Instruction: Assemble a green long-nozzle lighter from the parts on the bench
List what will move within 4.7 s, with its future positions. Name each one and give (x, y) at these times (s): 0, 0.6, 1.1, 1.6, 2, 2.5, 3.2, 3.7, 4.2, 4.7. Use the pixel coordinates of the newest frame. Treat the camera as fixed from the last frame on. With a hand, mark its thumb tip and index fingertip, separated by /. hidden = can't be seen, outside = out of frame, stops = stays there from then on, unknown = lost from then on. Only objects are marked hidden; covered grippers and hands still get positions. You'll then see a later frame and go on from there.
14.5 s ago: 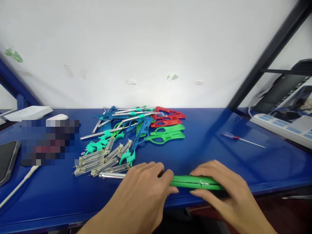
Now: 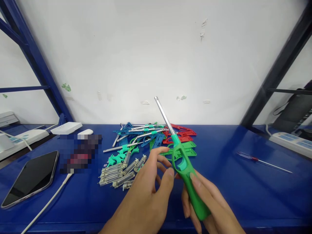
green long-nozzle lighter: (181, 160) (177, 164) (186, 157) (190, 155) (188, 158) (221, 153) (221, 149) stops
green lighter shell half: (177, 154) (177, 154) (177, 154) (177, 154) (177, 154) (177, 154) (175, 157) (185, 172) stops
left hand: (175, 165)/(175, 155) (182, 164)/(186, 175) (195, 207)/(177, 154) (189, 204)/(190, 154) (194, 210)/(190, 155) (207, 229)/(208, 200) (209, 220)/(199, 199) (197, 220)/(191, 207) (127, 187)/(139, 177) (120, 174)/(128, 174)
right hand: (189, 174)/(175, 171) (187, 177)/(174, 170) (194, 170)/(183, 165) (185, 181)/(188, 153) (183, 179)/(186, 154) (217, 166)/(218, 157) (187, 170)/(178, 159) (190, 176)/(184, 174) (188, 179)/(184, 169) (187, 178)/(183, 162)

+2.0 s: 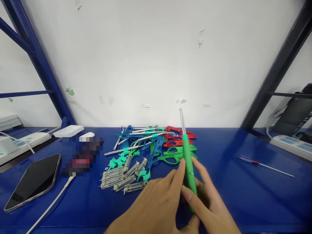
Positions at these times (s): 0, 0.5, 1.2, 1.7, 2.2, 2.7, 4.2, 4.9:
green long-nozzle lighter: (188, 161) (222, 156) (221, 153) stops
green lighter shell half: (175, 158) (175, 158) (176, 160) (186, 175) stops
left hand: (195, 213)/(191, 158) (209, 233)/(210, 204) (211, 225)/(200, 204) (198, 225)/(192, 211) (128, 191)/(140, 180) (121, 177)/(129, 178) (128, 161)/(124, 169) (146, 175)/(143, 178)
right hand: (184, 182)/(187, 157) (218, 169)/(218, 161) (188, 174)/(179, 162) (190, 179)/(185, 177) (189, 182)/(184, 172) (188, 182)/(184, 165) (190, 177)/(185, 160) (189, 179)/(184, 168)

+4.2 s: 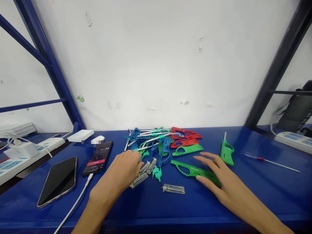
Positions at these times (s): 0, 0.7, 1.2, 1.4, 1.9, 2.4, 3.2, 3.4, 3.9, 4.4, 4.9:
teal plastic trigger: (157, 173) (157, 172) (161, 173) (162, 173) (164, 172) (167, 163) (167, 162) (169, 155) (165, 154) (174, 158) (169, 154)
metal nozzle tube with teal collar and wires: hidden hidden hidden hidden hidden hidden (157, 132) (157, 132) (171, 123) (196, 130) (175, 139)
left hand: (139, 161)/(136, 168) (158, 172)/(155, 175) (159, 175)/(159, 178) (160, 174)/(161, 177) (163, 172)/(163, 177) (166, 165)/(167, 166) (163, 165)/(168, 162) (164, 160)/(170, 154) (163, 155)/(169, 154) (177, 158)/(179, 150) (175, 152)/(167, 140)
right hand: (199, 174)/(193, 158) (198, 175)/(193, 165) (198, 175)/(193, 168) (199, 174)/(192, 168) (199, 173)/(192, 168) (201, 170)/(193, 164) unknown

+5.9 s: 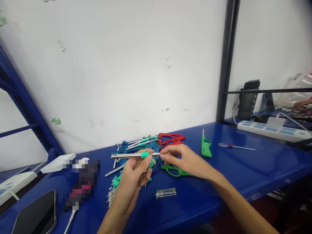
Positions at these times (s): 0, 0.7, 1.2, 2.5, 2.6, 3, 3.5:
teal plastic trigger: (152, 164) (147, 178) (156, 168) (159, 157) (158, 155) (160, 156) (161, 156)
metal nozzle tube with teal collar and wires: (140, 155) (136, 155) (154, 153) (166, 155) (166, 154) (157, 158) (155, 158)
left hand: (156, 154)/(154, 151) (152, 152)/(153, 154) (159, 158)/(161, 157) (159, 155)/(159, 155) (158, 155)/(157, 155) (157, 157)/(156, 159) (158, 158)/(156, 162)
right hand: (160, 157)/(159, 161) (167, 161)/(158, 150) (173, 148)/(163, 146) (178, 145)/(165, 138) (176, 146)/(165, 139) (173, 151)/(163, 142) (178, 150)/(167, 144)

